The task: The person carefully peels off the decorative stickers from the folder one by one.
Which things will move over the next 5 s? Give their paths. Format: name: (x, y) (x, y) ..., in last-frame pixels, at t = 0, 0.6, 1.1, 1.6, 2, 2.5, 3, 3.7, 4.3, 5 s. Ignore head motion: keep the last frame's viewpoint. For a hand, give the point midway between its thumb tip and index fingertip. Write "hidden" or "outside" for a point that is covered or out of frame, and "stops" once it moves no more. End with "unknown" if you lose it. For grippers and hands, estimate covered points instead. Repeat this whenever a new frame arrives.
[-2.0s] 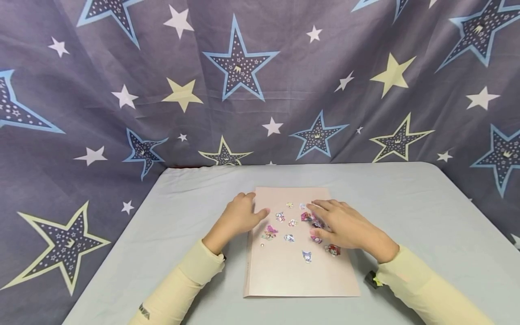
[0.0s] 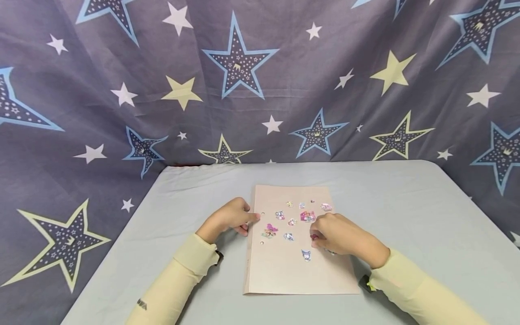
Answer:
white and blue cartoon sticker: (315, 237) (316, 238) (315, 236) (314, 233) (315, 233) (318, 227) hidden hidden hidden hidden
left hand: (248, 213) (250, 213) (250, 208) (251, 204) stops
right hand: (308, 242) (307, 241) (309, 237) (310, 233) (310, 230) (317, 227) (342, 208) (340, 219) (332, 220) (327, 221)

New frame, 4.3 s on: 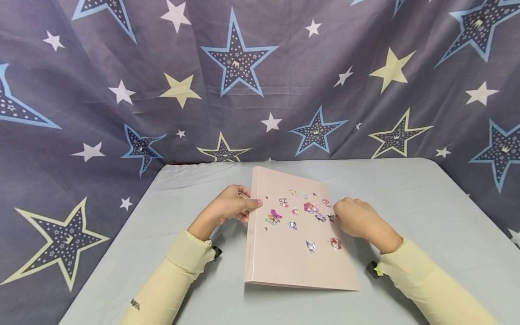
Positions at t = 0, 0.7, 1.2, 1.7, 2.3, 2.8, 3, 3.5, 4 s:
small pastel cartoon sticker: (331, 218) (330, 217) (329, 217) (329, 217) (330, 215) (331, 214) (332, 213) (343, 211) (348, 218)
right hand: (331, 218) (326, 219) (324, 219) (325, 218) (327, 218) (328, 216) (330, 216) (339, 211) (343, 213)

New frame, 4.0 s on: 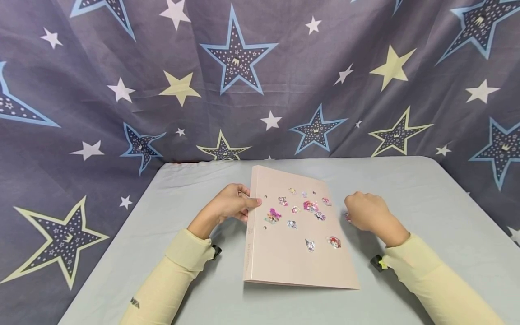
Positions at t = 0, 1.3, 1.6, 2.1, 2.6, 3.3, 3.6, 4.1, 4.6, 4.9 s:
right hand: (343, 212) (333, 238) (333, 243) (328, 241) (327, 242) (326, 242) (326, 242) (329, 240) (330, 235) (334, 229)

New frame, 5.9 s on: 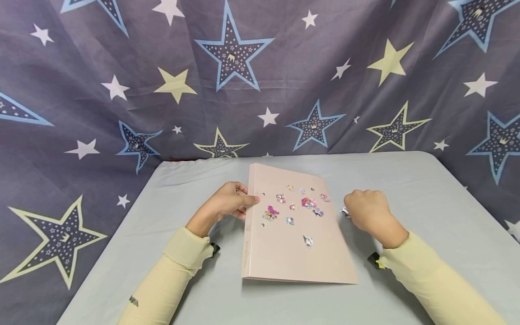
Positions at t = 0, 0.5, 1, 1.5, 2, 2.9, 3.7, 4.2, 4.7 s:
right hand: (347, 209) (344, 212) (342, 212) (344, 214) (347, 210) (339, 214) (317, 227) (312, 234) (312, 236)

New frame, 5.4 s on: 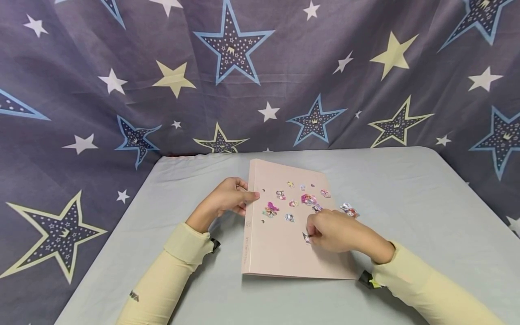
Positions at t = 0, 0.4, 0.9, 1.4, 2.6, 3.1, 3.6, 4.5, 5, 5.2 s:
blue pointy-eared character sticker: (306, 237) (306, 238) (306, 238) (306, 238) (307, 239) (307, 238) (308, 238) (315, 230) (331, 215) (337, 212)
right hand: (306, 236) (305, 236) (304, 237) (304, 237) (305, 236) (308, 236) (310, 237) (317, 228) (332, 214) (336, 212)

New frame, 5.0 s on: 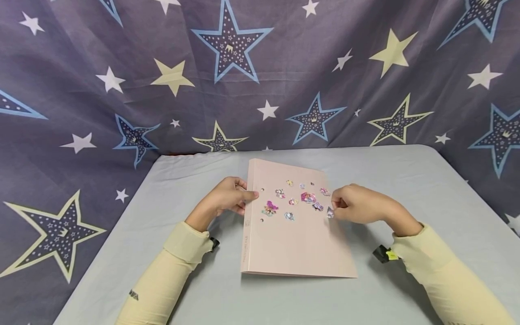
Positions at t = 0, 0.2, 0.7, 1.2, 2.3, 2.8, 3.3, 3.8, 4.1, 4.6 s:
blue pointy-eared character sticker: (330, 213) (337, 210) (348, 210) (350, 210) hidden hidden hidden hidden hidden hidden
right hand: (331, 212) (335, 210) (347, 210) (349, 208) (323, 201) (312, 207) (311, 208) (315, 208) (316, 208) (319, 206)

